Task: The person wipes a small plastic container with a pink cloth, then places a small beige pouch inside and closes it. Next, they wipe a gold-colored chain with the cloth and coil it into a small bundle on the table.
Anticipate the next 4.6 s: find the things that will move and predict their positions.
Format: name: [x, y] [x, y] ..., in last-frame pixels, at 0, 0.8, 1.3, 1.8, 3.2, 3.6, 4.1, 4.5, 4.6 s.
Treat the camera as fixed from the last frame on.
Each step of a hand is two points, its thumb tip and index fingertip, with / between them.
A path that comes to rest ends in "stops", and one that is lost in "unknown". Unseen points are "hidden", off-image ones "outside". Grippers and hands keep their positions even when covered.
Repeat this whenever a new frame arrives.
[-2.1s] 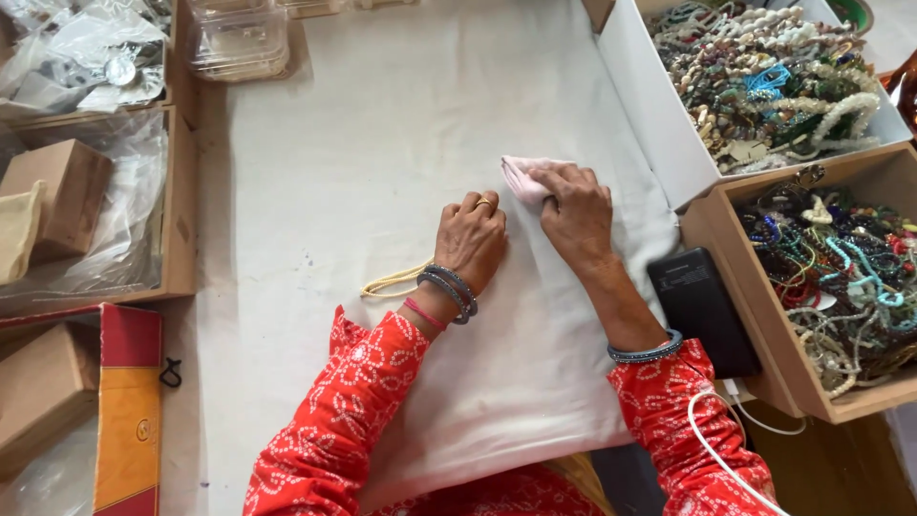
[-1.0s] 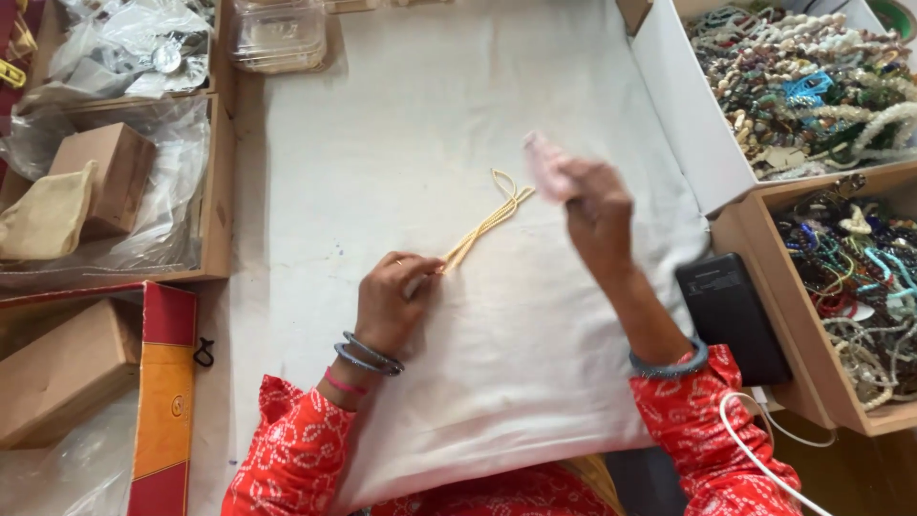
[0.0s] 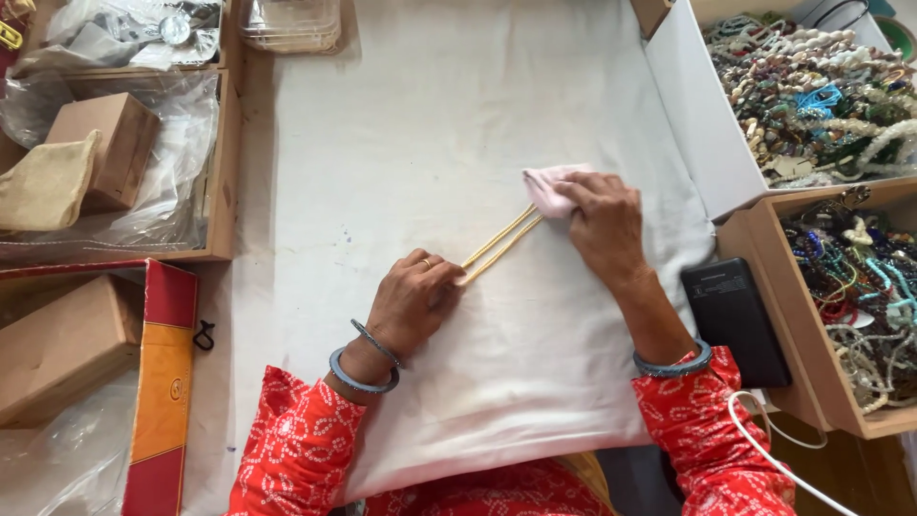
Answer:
folded pink cloth: [553, 189] [510, 219] [509, 215] [542, 198] [485, 235] [534, 205] [515, 215] [552, 183] [550, 184]
gold-colored chain: [497, 247] [475, 258] [474, 258] [490, 246] [455, 266] [473, 250] [467, 258] [471, 275] [454, 291]
left hand: [460, 289]/[461, 277] [452, 305]/[456, 274] [456, 307]/[460, 271] [452, 300]/[454, 279] [431, 271]/[431, 273] [430, 273]/[430, 283] [440, 288]/[429, 285] [456, 278]/[459, 260] [467, 262]/[473, 243]
right hand: [582, 206]/[559, 188] [526, 240]/[510, 232] [532, 233]/[509, 224] [557, 221]/[542, 207] [516, 250]/[497, 237] [560, 225]/[542, 211] [536, 232]/[518, 220] [581, 205]/[559, 181] [579, 203]/[556, 181]

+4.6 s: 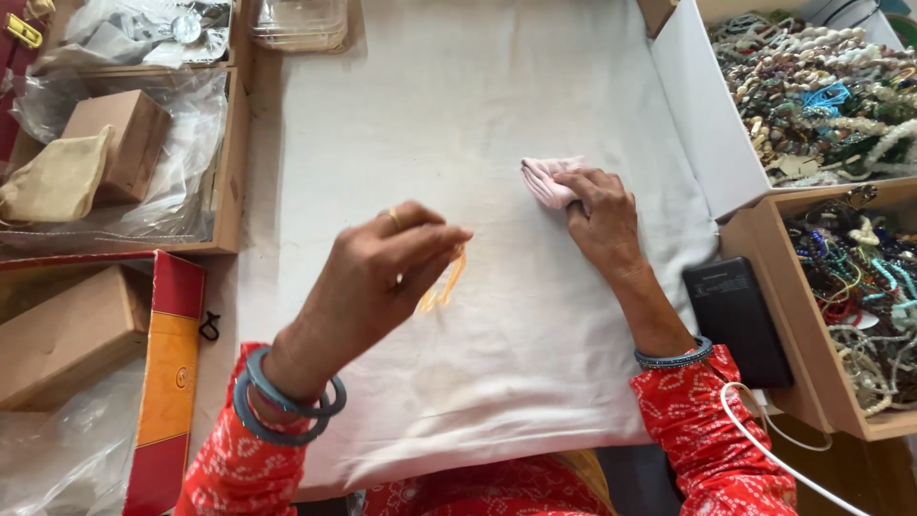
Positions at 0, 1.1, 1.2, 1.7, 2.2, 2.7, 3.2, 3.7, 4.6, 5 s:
folded pink cloth: [549, 179] [465, 222] [498, 193] [491, 171] [580, 149] [617, 168] stops
gold-colored chain: [447, 281] [469, 181] [474, 238] [480, 237] [484, 239] [463, 273] [456, 292] [456, 285] [463, 277] [463, 271]
left hand: [460, 253]/[466, 234] [485, 349]/[477, 280] [485, 348]/[474, 279] [486, 352]/[476, 283] [480, 337]/[469, 276] [419, 265]/[427, 261] [423, 270]/[428, 271] [438, 283]/[432, 279] [432, 273]/[428, 242] [429, 269]/[432, 267]
right hand: [578, 199]/[556, 177] [496, 235]/[472, 224] [522, 212]/[506, 197] [520, 184]/[503, 165] [612, 163]/[607, 150] [464, 270]/[451, 262] [452, 295]/[454, 289] [447, 287]/[450, 279] [456, 262]/[450, 252] [455, 265]/[447, 255]

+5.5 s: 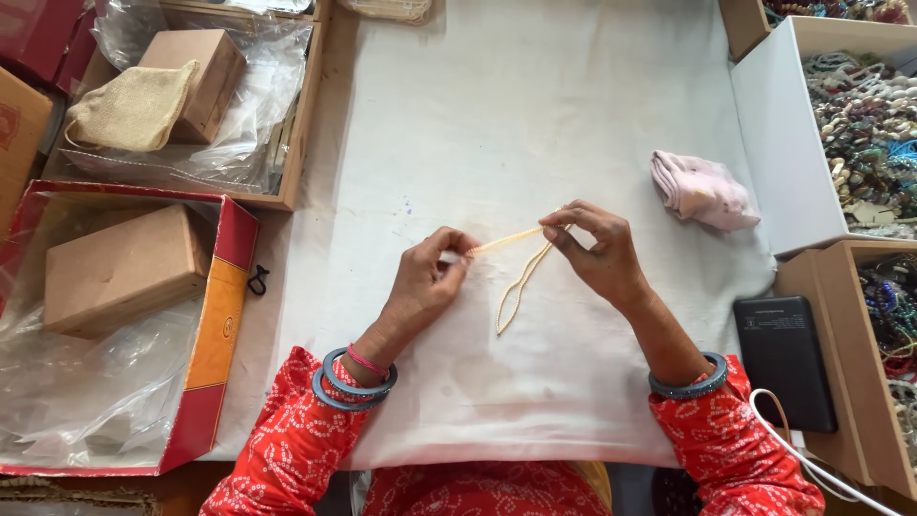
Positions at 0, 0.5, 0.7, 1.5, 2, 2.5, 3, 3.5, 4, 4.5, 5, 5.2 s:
gold-colored chain: [530, 255] [526, 270] [532, 265] [530, 254] [511, 236] [499, 249] [491, 263] [513, 266] [517, 269] [544, 247] [540, 250] [511, 253]
left hand: [463, 256]/[471, 250] [512, 250]/[542, 259] [507, 252]/[538, 268] [508, 274]/[528, 275] [445, 212]/[466, 191] [438, 207]/[451, 187] [455, 215]/[462, 191] [496, 250]/[503, 238] [510, 268]/[512, 270] [493, 251]/[493, 279] stops
right hand: [544, 230]/[540, 220] [545, 246]/[542, 235] [557, 229]/[553, 221] [555, 219]/[552, 207] [523, 242]/[520, 226] [508, 258]/[512, 253] [496, 284]/[512, 281] [539, 244]/[538, 272] [550, 226]/[544, 243] [601, 199]/[613, 192] [516, 257]/[518, 245] [522, 255]/[513, 248]

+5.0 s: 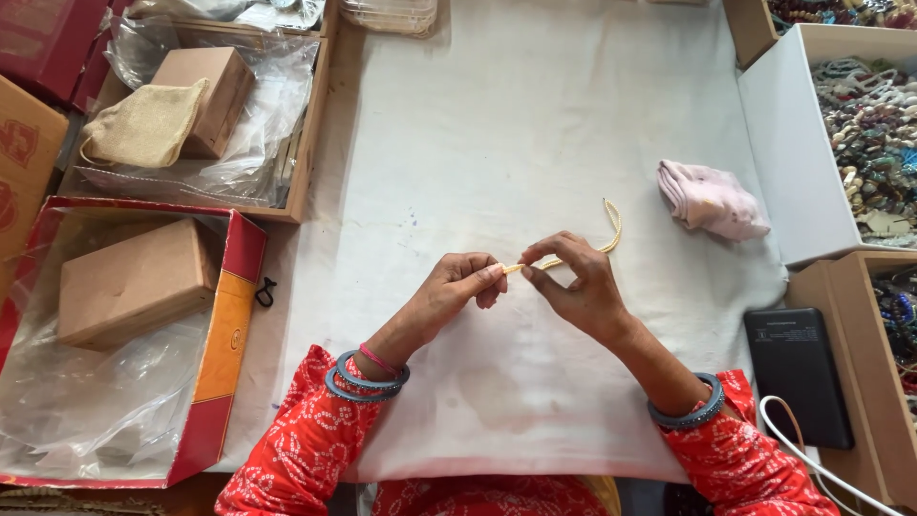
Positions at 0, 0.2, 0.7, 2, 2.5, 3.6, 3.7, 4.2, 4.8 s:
gold-colored chain: [550, 264] [521, 266] [514, 251] [521, 270] [522, 270] [507, 255] [503, 250] [496, 237] [490, 240]
left hand: [499, 266]/[502, 292] [500, 266]/[504, 293] [481, 250]/[507, 268] [522, 283]/[521, 281] [514, 272]/[523, 295] [495, 253]/[508, 274] [485, 246]/[503, 262] [466, 232]/[486, 245] [471, 237]/[490, 251]
right hand: [526, 270]/[528, 259] [532, 268]/[522, 261] [545, 250]/[538, 243] [531, 261]/[540, 274] [545, 247]/[545, 251] [537, 255]/[528, 242] [529, 263]/[532, 225] [533, 256]/[538, 239] [546, 238]/[551, 211]

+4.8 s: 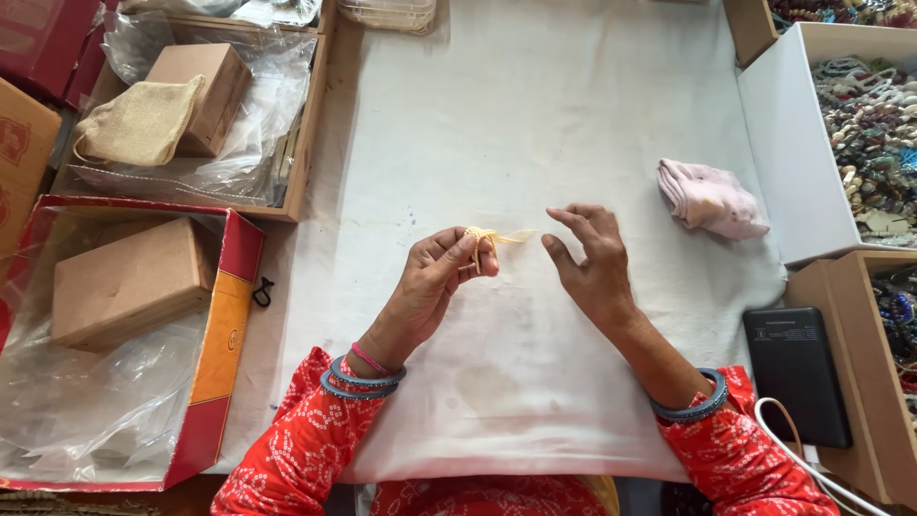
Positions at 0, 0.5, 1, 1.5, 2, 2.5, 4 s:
gold-colored chain: [487, 239] [507, 272] [483, 240] [487, 239] [505, 251] [511, 269] [504, 263]
left hand: [468, 236]/[487, 250] [496, 268]/[511, 291] [465, 237]/[487, 250] [475, 241]/[498, 225] [505, 263]/[516, 247] [517, 283]/[512, 275] [509, 272]/[507, 274]
right hand: [544, 237]/[548, 210] [508, 293]/[513, 240] [522, 264]/[518, 255] [503, 284]/[500, 276] [516, 276]/[514, 289] [526, 267]/[524, 290] [536, 261]/[533, 248]

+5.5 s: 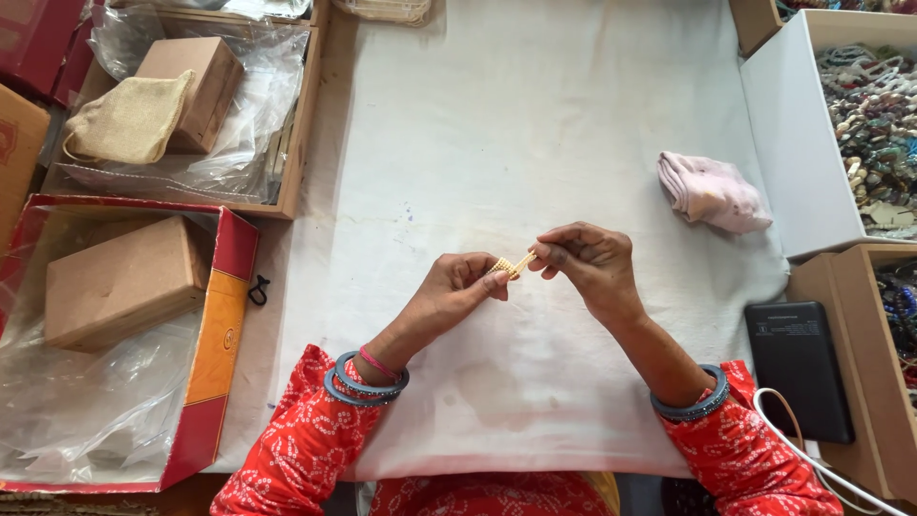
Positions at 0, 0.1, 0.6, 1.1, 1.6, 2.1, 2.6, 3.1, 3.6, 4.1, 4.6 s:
left hand: [505, 273]/[513, 279] [503, 268]/[517, 282] [503, 271]/[522, 268] [491, 257]/[517, 270] [495, 262]/[517, 265] [494, 257]/[517, 266] [495, 258]/[514, 266] [494, 257]/[516, 262] [493, 258]/[513, 260] [503, 266]/[520, 276] [497, 263]/[509, 276]
right hand: [545, 247]/[540, 239] [544, 246]/[539, 238] [532, 260]/[518, 252] [520, 269]/[515, 252] [530, 260]/[525, 253] [531, 260]/[528, 250] [532, 256]/[526, 244] [511, 278]/[511, 241] [510, 273]/[509, 244] [523, 267]/[517, 258] [514, 278]/[507, 244]

